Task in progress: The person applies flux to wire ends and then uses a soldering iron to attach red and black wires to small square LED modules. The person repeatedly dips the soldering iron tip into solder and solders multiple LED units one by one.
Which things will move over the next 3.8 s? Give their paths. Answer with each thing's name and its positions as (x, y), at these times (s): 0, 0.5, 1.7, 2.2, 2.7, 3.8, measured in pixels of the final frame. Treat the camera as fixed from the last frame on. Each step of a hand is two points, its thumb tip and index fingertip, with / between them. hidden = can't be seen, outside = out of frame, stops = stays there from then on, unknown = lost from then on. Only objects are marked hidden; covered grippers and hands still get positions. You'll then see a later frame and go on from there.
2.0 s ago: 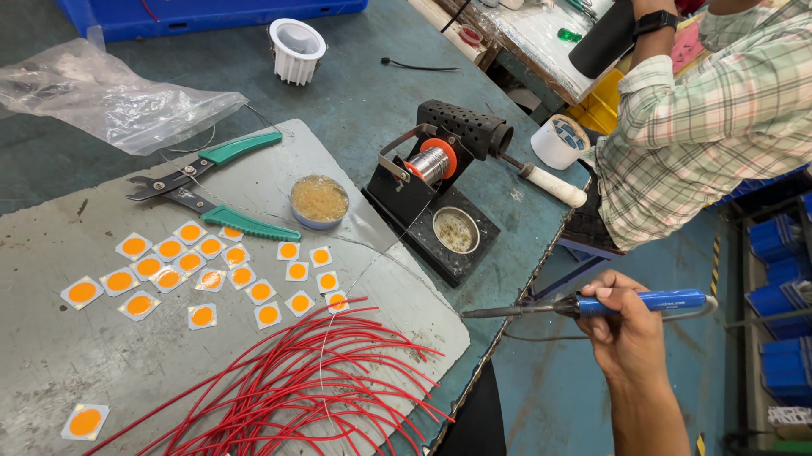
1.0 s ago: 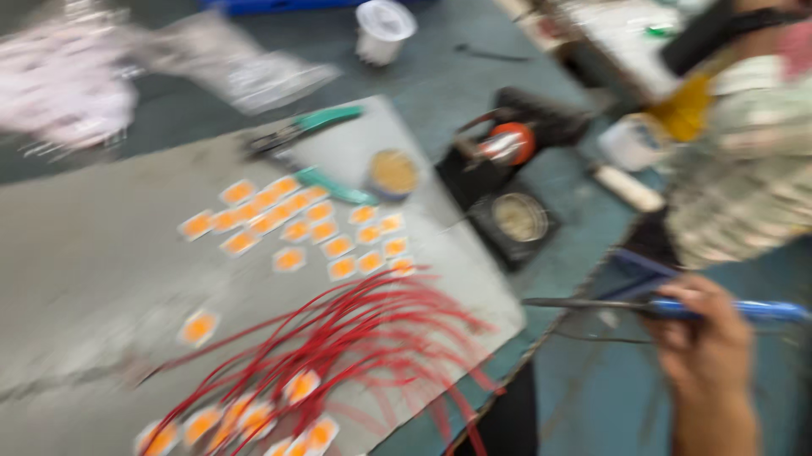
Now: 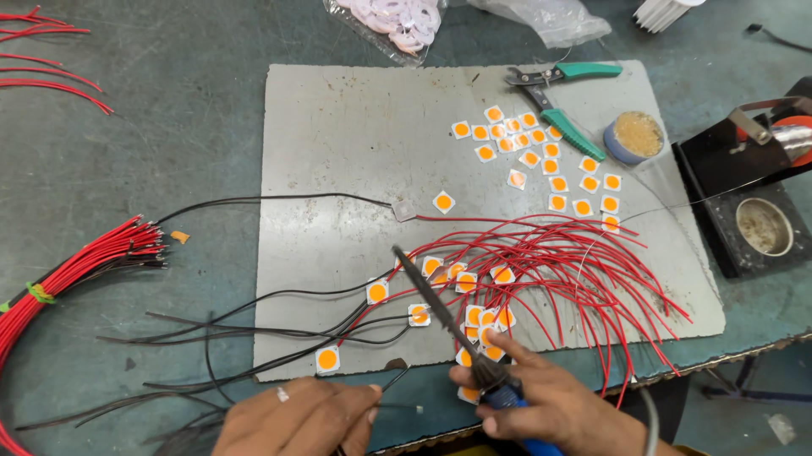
blue-handled soldering iron: (492, 377) (457, 308) (625, 393) (574, 384) (575, 388) (470, 281)
bunch of black wires: (218, 424) (246, 408) (268, 415) (269, 414) (267, 414) (254, 424)
square white LED module with orange centre: (464, 358) (422, 345) (430, 345) (432, 343) (430, 344) (422, 312)
square white LED module with orange centre: (471, 393) (471, 393) (471, 393) (471, 393) (471, 393) (445, 329)
left hand: (355, 412)/(362, 397) (389, 410)/(384, 390) (415, 389)/(401, 385) (410, 392)/(400, 388) (411, 387)/(398, 387) (392, 345)/(390, 322)
right hand: (492, 425)/(472, 393) (430, 361)/(440, 334) (643, 408)/(629, 381) (593, 388)/(590, 375) (589, 397)/(586, 383) (455, 333)/(458, 302)

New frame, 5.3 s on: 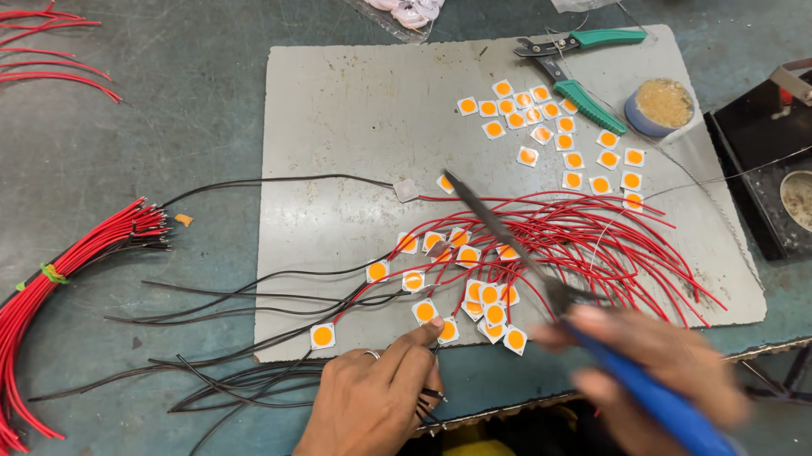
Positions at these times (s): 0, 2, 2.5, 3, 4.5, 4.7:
blue-handled soldering iron: (567, 310) outside outside (800, 385) (656, 375) (670, 350)
right hand: (577, 371)/(578, 313) outside outside outside (705, 372)/(688, 353) (721, 353)/(695, 337)

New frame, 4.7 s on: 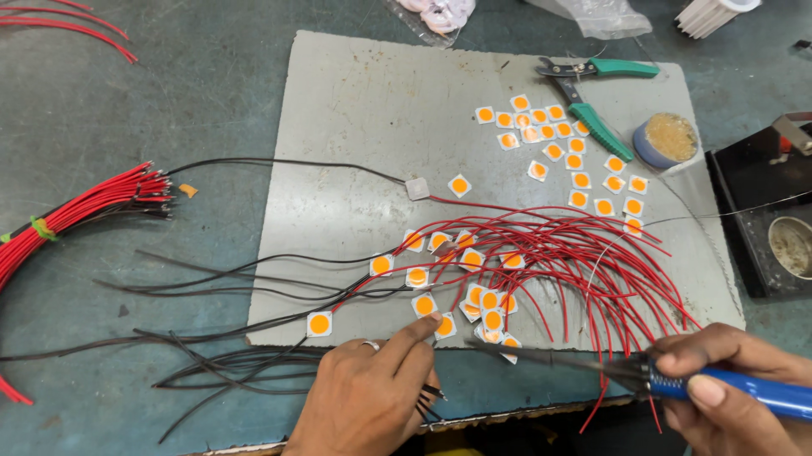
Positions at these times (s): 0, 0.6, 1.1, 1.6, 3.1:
blue-handled soldering iron: (650, 375) (517, 313) (502, 304) (497, 311) (606, 397)
bunch of black wires: (285, 364) (248, 379) (289, 381) (294, 384) (306, 387)
square white LED module with orange centre: (444, 326) (432, 308) stops
square white LED module with orange centre: (510, 346) (481, 344) (469, 338) (462, 339) (462, 340)
left hand: (424, 377)/(415, 365) (363, 333)/(372, 315) (420, 393)/(417, 379) (422, 387)/(417, 386) (446, 387)/(424, 391)
right hand: (699, 382)/(674, 364) (492, 361)/(507, 340) (476, 350)/(495, 324) (474, 352)/(487, 326) (643, 415)/(642, 398)

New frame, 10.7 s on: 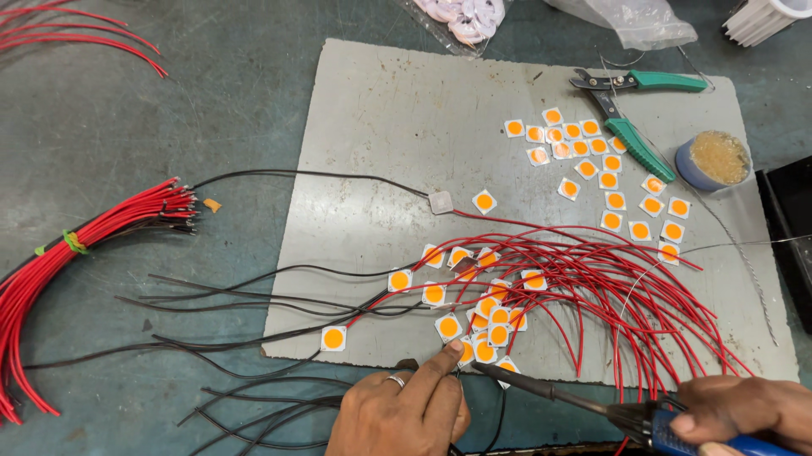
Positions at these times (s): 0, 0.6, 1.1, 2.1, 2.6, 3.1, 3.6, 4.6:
blue-handled soldering iron: (653, 424) (666, 427) (714, 429) (637, 383) (628, 380) (580, 355) (625, 358) (632, 421)
bunch of black wires: (311, 408) (307, 404) (250, 400) (305, 419) (288, 419) (302, 403) (289, 380) (306, 371)
square white LED module with orange centre: (505, 372) (505, 372) (505, 372) (484, 365) (479, 370) (500, 375) stops
left hand: (439, 388)/(425, 404) (432, 397)/(421, 406) (383, 366)/(388, 337) (443, 403)/(435, 389) (428, 409)/(426, 400) (436, 383)/(432, 364) (429, 381)/(422, 375) (446, 390)/(434, 380)
right hand: (707, 448)/(698, 423) (711, 444)/(701, 420) (721, 436)/(708, 400) (686, 441)/(669, 395) (679, 442)/(661, 393) (614, 423)/(607, 373) (663, 438)/(656, 389) (680, 448)/(669, 420)

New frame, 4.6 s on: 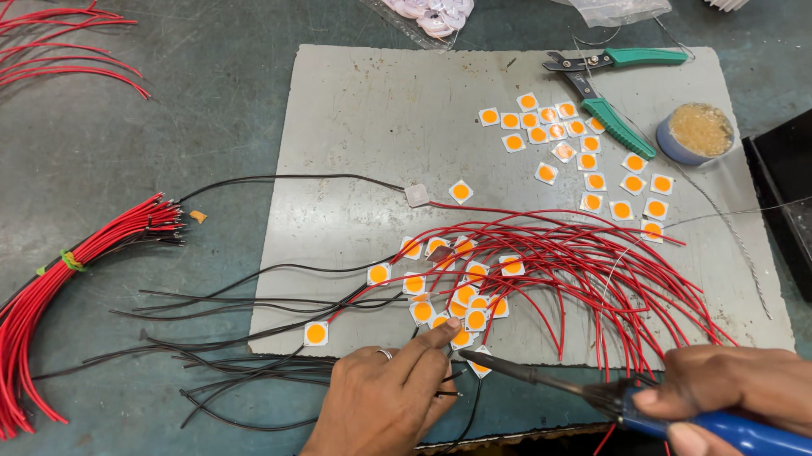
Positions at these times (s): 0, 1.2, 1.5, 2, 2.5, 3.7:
blue-handled soldering iron: (624, 402) (635, 391) (648, 392) (599, 399) (585, 400) (592, 404)
square white LED module with orange centre: (461, 337) (460, 337) (460, 358) (454, 346) stops
left hand: (442, 380)/(428, 371) (447, 376)/(430, 371) (442, 404)/(427, 395) (436, 394)/(422, 379) stops
right hand: (674, 426)/(662, 399) (692, 415)/(672, 392) (692, 413)/(677, 389) (638, 421)/(627, 398) (622, 426)/(617, 403) (620, 434)/(617, 408)

